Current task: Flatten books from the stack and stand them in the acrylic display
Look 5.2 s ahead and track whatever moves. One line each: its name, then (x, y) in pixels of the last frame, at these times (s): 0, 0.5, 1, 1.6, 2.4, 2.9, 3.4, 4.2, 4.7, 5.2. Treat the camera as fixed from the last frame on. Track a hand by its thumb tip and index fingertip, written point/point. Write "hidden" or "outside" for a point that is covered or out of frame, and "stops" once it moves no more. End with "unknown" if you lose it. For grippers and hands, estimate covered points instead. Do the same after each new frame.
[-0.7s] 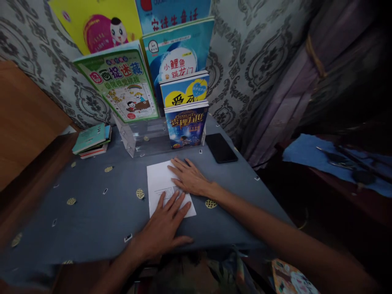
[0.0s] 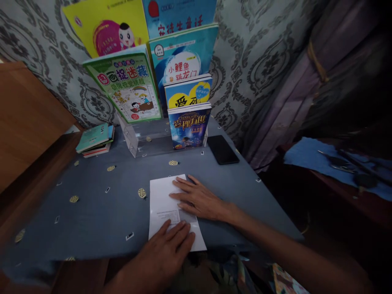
thin white booklet: (175, 212) (166, 186) (181, 180) (179, 182) (176, 181) (177, 182) (177, 183) (162, 156) (164, 160) (164, 160)
left hand: (178, 254)/(195, 236) (155, 185)/(149, 189) (163, 168)/(169, 159) (169, 180)/(168, 169) (168, 180)/(166, 170) (167, 176)/(164, 162) (164, 172)/(163, 166) (146, 156)/(147, 147) (152, 166)/(145, 157) (153, 165)/(146, 156)
right hand: (179, 205)/(170, 197) (185, 196)/(177, 194) (189, 176)/(195, 181) (168, 172)/(163, 165) (172, 193)/(171, 177) (172, 194)/(170, 178) (175, 192)/(170, 178) (179, 156)/(176, 155) (176, 157)/(175, 161) (177, 158)/(177, 161)

